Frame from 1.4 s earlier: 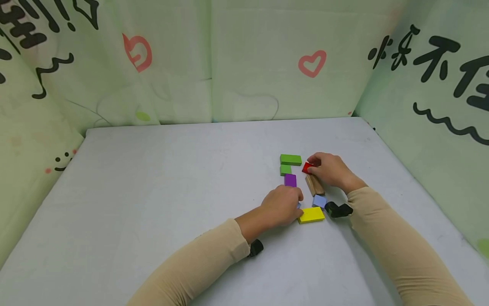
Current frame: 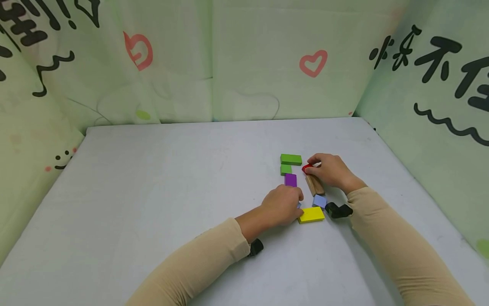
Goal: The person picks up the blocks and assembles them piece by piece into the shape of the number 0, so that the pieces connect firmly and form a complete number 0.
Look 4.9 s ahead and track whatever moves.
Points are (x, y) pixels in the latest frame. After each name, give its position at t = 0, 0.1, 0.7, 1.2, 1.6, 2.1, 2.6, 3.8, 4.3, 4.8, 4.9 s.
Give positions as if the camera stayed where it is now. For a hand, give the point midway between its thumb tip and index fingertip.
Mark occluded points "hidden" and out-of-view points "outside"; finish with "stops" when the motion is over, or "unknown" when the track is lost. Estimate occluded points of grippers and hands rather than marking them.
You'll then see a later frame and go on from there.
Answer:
left hand: (308, 206) (308, 206) (308, 206) (308, 206) (308, 206) (308, 206) (308, 206) (308, 206) (308, 198) (297, 183) (296, 182)
right hand: (312, 166) (312, 166) (312, 167) (312, 167) (313, 164) (319, 167) (319, 180) (319, 189) stops

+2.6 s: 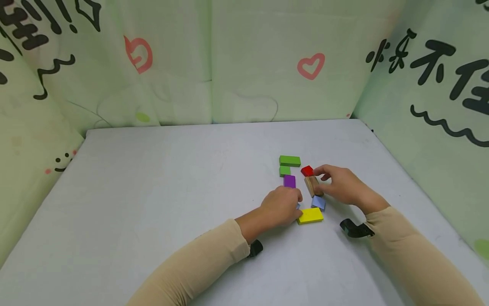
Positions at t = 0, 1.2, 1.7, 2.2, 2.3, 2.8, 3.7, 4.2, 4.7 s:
left hand: (307, 207) (307, 207) (307, 199) (296, 184) (295, 183) (293, 183) (293, 182) (291, 183) (290, 185)
right hand: (318, 181) (318, 190) stops

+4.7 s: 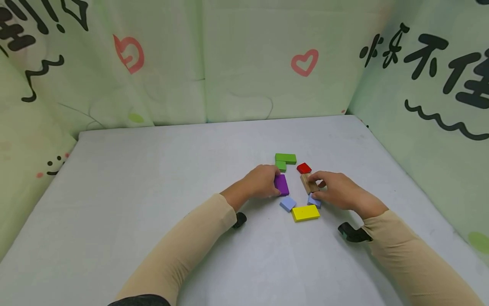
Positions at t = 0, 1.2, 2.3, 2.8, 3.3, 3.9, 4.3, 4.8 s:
left hand: (286, 183) (287, 184) (287, 183) (286, 170) (287, 163) (291, 159) (291, 163) (291, 165)

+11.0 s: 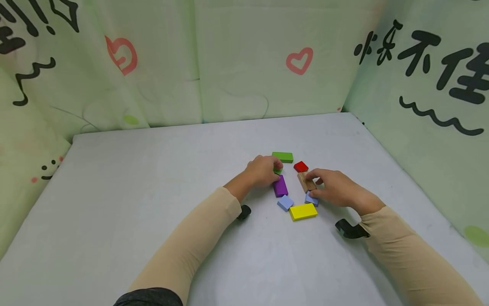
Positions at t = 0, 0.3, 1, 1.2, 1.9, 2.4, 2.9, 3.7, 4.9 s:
right hand: (312, 186) (312, 186) (310, 171) (309, 166) (305, 163) (304, 163) (304, 163) (299, 153) (288, 155)

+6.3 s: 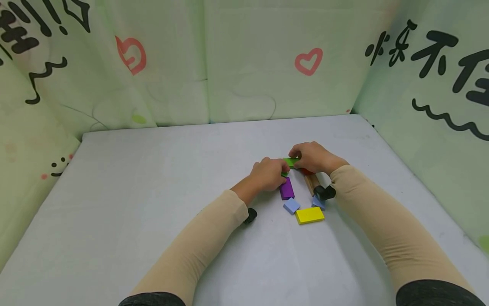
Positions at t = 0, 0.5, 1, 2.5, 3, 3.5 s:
right hand: (298, 160) (298, 161) (298, 161) (309, 162) stops

